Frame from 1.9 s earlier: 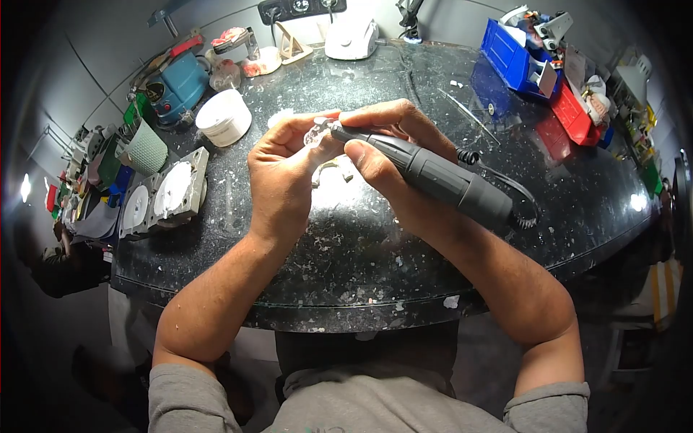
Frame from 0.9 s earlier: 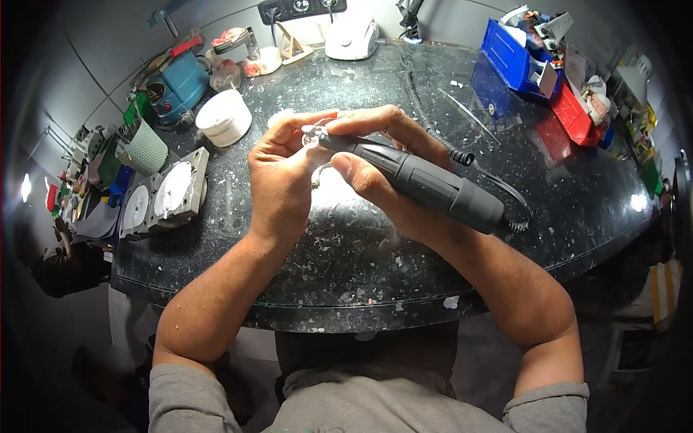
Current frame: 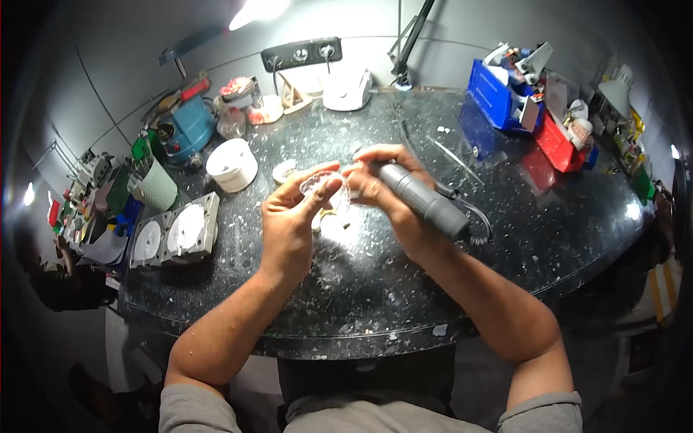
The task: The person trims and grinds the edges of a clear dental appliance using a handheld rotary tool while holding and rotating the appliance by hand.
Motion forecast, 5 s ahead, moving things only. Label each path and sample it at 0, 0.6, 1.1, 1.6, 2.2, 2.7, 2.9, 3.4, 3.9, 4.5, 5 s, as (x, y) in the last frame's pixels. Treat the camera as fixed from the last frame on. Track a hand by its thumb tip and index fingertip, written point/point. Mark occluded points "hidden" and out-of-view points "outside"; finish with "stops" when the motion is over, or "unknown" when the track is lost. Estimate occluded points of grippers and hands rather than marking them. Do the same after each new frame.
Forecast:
gray handheld rotary tool: (417, 195) (430, 183) (419, 204) (411, 210) (415, 208) (408, 208) (410, 208) (406, 206) (406, 206) (430, 176) (420, 184)
clear dental appliance: (330, 186) (348, 184) (338, 177) (335, 178) (336, 179) (329, 182) (330, 182) (327, 184) (326, 184) (362, 173) (356, 185)
left hand: (335, 183)/(334, 165) (328, 182)/(347, 171) (317, 180)/(336, 168) (316, 180)/(336, 168) (316, 179)/(335, 167) (313, 182)/(337, 166) (311, 182)/(336, 166) (309, 179)/(337, 167) (311, 181)/(336, 166) (329, 199)/(323, 149) unknown
right hand: (357, 181)/(362, 158) (370, 171)/(375, 152) (366, 186)/(365, 167) (359, 190)/(359, 171) (358, 192)/(358, 174) (355, 193)/(353, 174) (356, 193)/(353, 172) (350, 197)/(350, 176) (349, 199)/(346, 181) (371, 172)/(373, 150) (369, 178)/(369, 161)

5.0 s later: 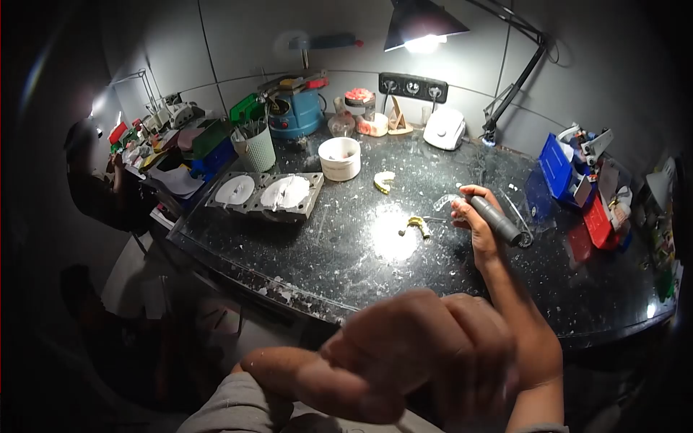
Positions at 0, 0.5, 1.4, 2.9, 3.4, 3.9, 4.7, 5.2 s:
gray handheld rotary tool: (494, 218) (491, 223) (485, 230) (493, 231) (491, 231) (487, 232) stops
left hand: outside/(426, 426) (374, 414)/(398, 410) (434, 198)/(441, 199) (429, 191)/(436, 183) stops

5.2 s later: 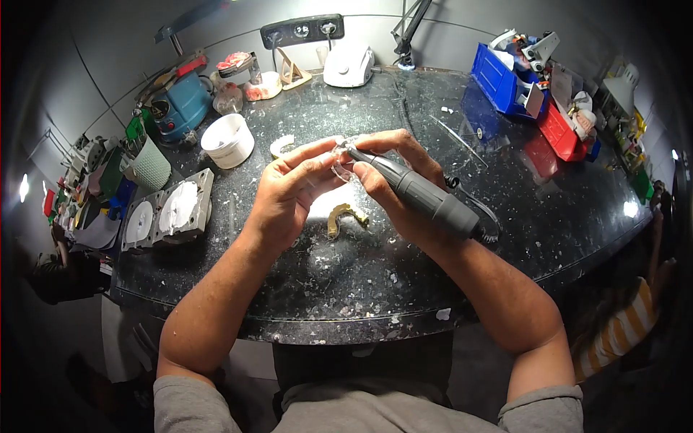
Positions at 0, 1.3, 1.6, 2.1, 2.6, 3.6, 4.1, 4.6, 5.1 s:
gray handheld rotary tool: (415, 189) (408, 194) (410, 195) (413, 194) (413, 194) (419, 192) (418, 192) (427, 170) (429, 182)
clear dental appliance: (341, 161) (337, 162) (339, 162) (341, 161) (341, 162) (344, 160) (345, 160) (355, 174) (356, 168)
left hand: (322, 157)/(335, 141) (325, 160)/(337, 140) (324, 161)/(336, 142) (324, 162)/(334, 141) (326, 162)/(334, 141) (329, 162)/(335, 141) (329, 164)/(336, 141) (342, 170)/(351, 159) (342, 172)/(351, 155)
right hand: (359, 170)/(363, 149) (355, 176)/(359, 154) (356, 176)/(360, 151) (357, 175)/(362, 151) (358, 172)/(363, 150) (364, 167)/(370, 146) (364, 166)/(371, 144) (371, 156)/(373, 130) (375, 154)/(376, 122)

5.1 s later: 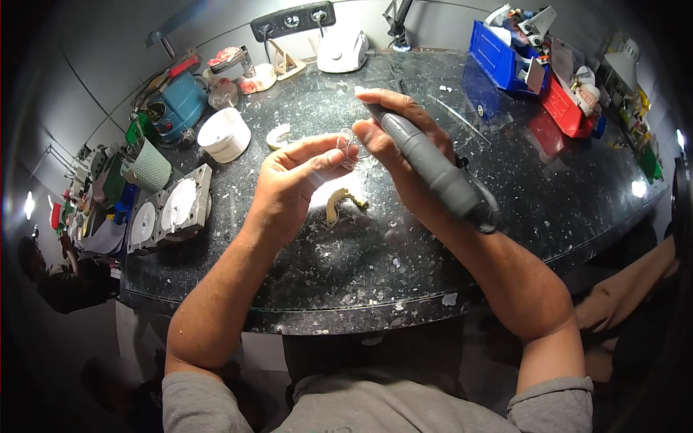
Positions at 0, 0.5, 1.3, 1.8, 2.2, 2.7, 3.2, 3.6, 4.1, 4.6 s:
gray handheld rotary tool: (424, 159) (421, 169) (415, 183) (414, 185) (427, 145) (426, 161) (422, 162) (411, 181) stops
clear dental appliance: (349, 150) (344, 145) (336, 145) (330, 145) (329, 137) (349, 141) (322, 143) (320, 148) stops
left hand: (334, 156)/(344, 138) (327, 153)/(336, 129) (320, 155)/(326, 136) (317, 153)/(319, 128) (319, 149)/(327, 123) (337, 162)/(347, 139) (334, 150)/(336, 129) (330, 149)/(336, 133) stops
right hand: (365, 133)/(364, 101) (359, 144)/(360, 123) (355, 158)/(353, 138) (354, 159)/(354, 141) (364, 127)/(369, 103) (357, 140)/(365, 108) (357, 139)/(356, 113) (351, 154)/(355, 125) (350, 157)/(353, 134) (352, 157)/(356, 134)

